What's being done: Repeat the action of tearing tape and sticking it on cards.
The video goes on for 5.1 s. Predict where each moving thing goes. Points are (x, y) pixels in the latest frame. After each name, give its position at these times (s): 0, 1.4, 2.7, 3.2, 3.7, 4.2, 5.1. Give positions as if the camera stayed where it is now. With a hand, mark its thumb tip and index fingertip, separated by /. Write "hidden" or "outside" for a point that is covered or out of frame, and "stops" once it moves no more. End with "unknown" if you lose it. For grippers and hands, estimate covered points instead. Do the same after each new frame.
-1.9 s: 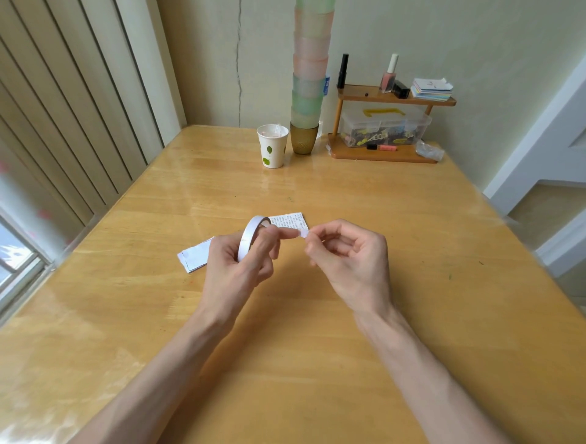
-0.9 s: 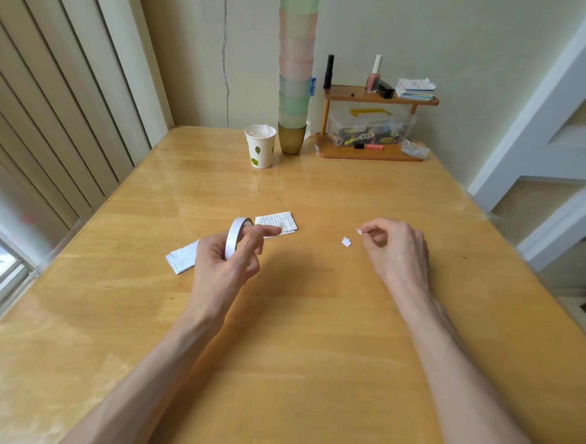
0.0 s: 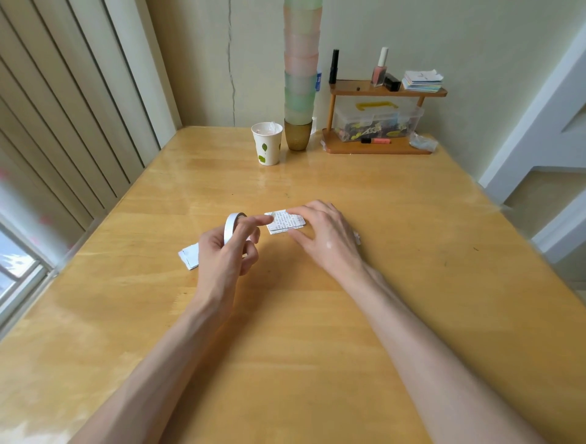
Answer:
white tape roll: (233, 229) (260, 248) (252, 238) (236, 232) (259, 250) (257, 253) (267, 258)
small card with handwriting: (286, 221) (296, 260) stops
left hand: (254, 221)/(270, 226) (278, 235)/(291, 242) (271, 238)/(285, 236) (252, 234)/(264, 227) (274, 258)/(281, 250) (275, 257)/(267, 264) (275, 266)/(266, 274)
right hand: (291, 232)/(291, 212) (309, 235)/(296, 224) (300, 233)/(301, 238) (298, 254)/(302, 255) (298, 258)/(301, 259) (304, 258)/(306, 260) (293, 255)/(304, 259)

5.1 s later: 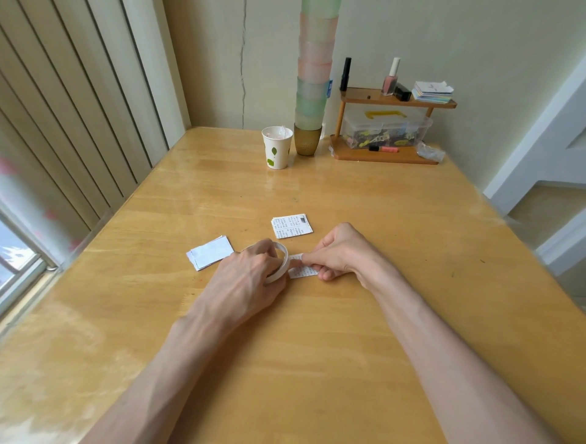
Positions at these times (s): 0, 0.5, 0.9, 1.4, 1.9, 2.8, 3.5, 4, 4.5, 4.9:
white tape roll: (275, 262) (271, 260) (276, 262) (267, 254) (259, 252) (261, 252) (261, 252) (263, 254) stops
left hand: (283, 271)/(274, 278) (290, 273)/(280, 278) (293, 267)/(281, 275) (296, 266)/(293, 266) (301, 278)/(291, 260) (303, 280)/(294, 264) (303, 281)/(294, 261) (304, 281)/(295, 267) stops
right hand: (300, 260)/(311, 264) (309, 262)/(313, 266) (305, 257)/(313, 259) (304, 254)/(311, 253) (298, 263)/(305, 265) (303, 268)/(312, 268) (296, 268)/(305, 269) (294, 268)/(304, 265) (294, 271)/(319, 267) (295, 273)/(320, 270)

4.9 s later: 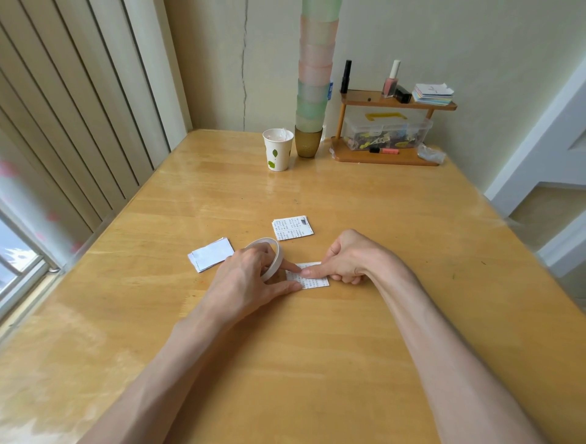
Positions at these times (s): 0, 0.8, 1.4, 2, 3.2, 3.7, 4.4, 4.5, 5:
white tape roll: (266, 257) (249, 246) (244, 241) (244, 243) (242, 244) (238, 240) (241, 241) (237, 239) (234, 236)
small card with handwriting: (309, 276) (305, 260) (298, 247) (305, 253) (297, 277) stops
handwritten card with a dark corner mark: (292, 228) (292, 228) (292, 228) (292, 228) (292, 228) (289, 226) (292, 247) (294, 253) (303, 257)
left hand: (304, 282)/(298, 267) (295, 254)/(283, 273) (289, 243)/(282, 260) (288, 241)/(279, 237) (270, 254)/(272, 253) (264, 247)/(263, 249) (276, 235)/(270, 233) (276, 240)/(269, 233) (263, 232)/(264, 228)
right hand: (296, 275)/(321, 272) (302, 256)/(308, 248) (308, 238)/(304, 247) (310, 239)/(311, 247) (296, 234)/(298, 220) (303, 229)/(305, 233) (307, 246)/(299, 243) (310, 256)/(294, 244) (314, 242)/(313, 242)

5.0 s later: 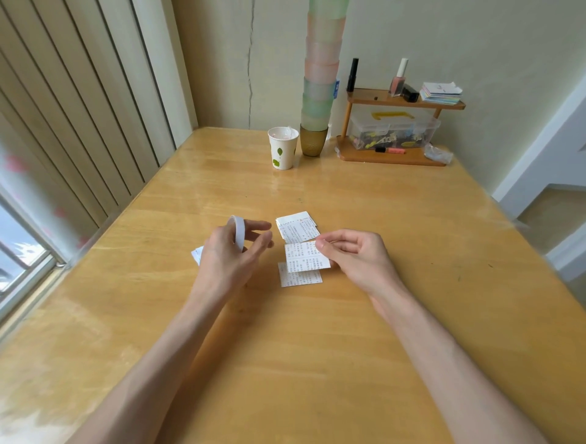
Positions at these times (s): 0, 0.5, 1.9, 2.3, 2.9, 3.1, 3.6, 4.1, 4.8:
white tape roll: (237, 233) (230, 234) (249, 244) (250, 246) (243, 241) (245, 242) (250, 243) (258, 246) (258, 247)
handwritten card with a dark corner mark: (307, 256) (300, 269) (301, 273) (300, 273) (302, 272) stops
left hand: (267, 230)/(268, 226) (262, 235)/(261, 229) (282, 268)/(278, 257) (290, 267)/(279, 261) (270, 249)/(272, 248) (274, 252)/(275, 249) (279, 258)/(279, 252) (290, 267)/(287, 263) (292, 271)/(285, 274)
right hand: (318, 241)/(317, 241) (308, 251)/(308, 251) (307, 258)/(307, 257) (307, 258)/(307, 257) (308, 257)/(308, 256) (308, 257)/(308, 256) (309, 257)/(309, 256) (309, 257)/(308, 256) (313, 261)/(310, 254)

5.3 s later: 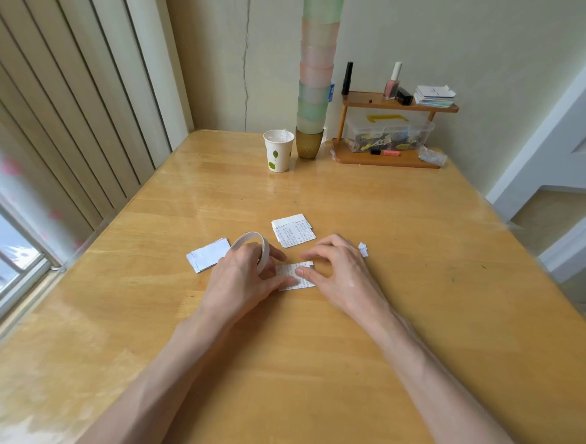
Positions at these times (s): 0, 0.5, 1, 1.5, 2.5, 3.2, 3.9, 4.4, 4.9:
white tape roll: (253, 251) (254, 247) (263, 246) (265, 247) (259, 244) (259, 244) (256, 241) (258, 243) (253, 241)
handwritten card with a dark corner mark: (296, 276) (301, 263) (304, 250) (306, 247) (301, 247) (303, 249) (306, 243) (301, 247) (295, 246)
left hand: (297, 276)/(281, 265) (290, 256)/(277, 271) (296, 245)/(285, 265) (303, 243)/(295, 260) (294, 241)/(284, 261) (293, 240)/(284, 260) (293, 238)/(287, 251) (294, 241)/(289, 257) (291, 239)/(283, 258)
right hand: (296, 268)/(301, 254) (309, 257)/(311, 249) (304, 247)/(304, 249) (310, 242)/(307, 246) (301, 247)/(303, 247) (304, 246)/(304, 245) (307, 246)/(310, 249) (305, 246)/(310, 251) (303, 246)/(307, 241)

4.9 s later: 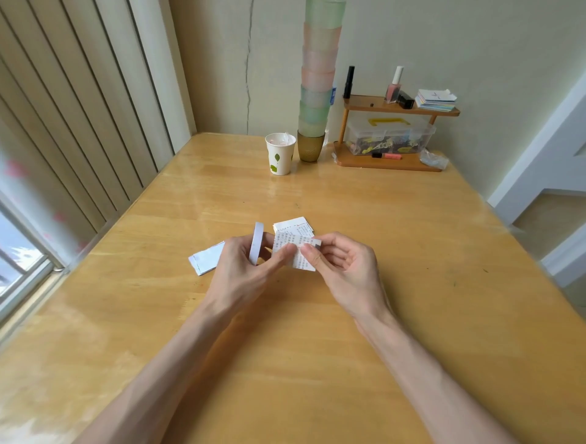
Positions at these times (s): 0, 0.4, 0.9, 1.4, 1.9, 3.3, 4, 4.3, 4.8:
white tape roll: (255, 244) (216, 225) (180, 216) (238, 237) (287, 242) stops
handwritten card with a dark corner mark: (297, 251) (277, 239) (207, 250) (224, 253) stops
left hand: (292, 242)/(285, 261) (257, 222)/(252, 218) (218, 207)/(217, 207) (282, 261)/(266, 259) (283, 254)/(303, 258) (293, 248)/(289, 273) (289, 250)/(289, 270) (288, 249)/(288, 267) (291, 247)/(287, 271)
right hand: (304, 249)/(309, 245) (299, 236)/(299, 230) (225, 242)/(234, 234) (279, 230)/(268, 204) (313, 237)/(302, 224) (299, 246)/(299, 233) (300, 252)/(295, 239) (297, 253)/(298, 228) (299, 246)/(298, 245)

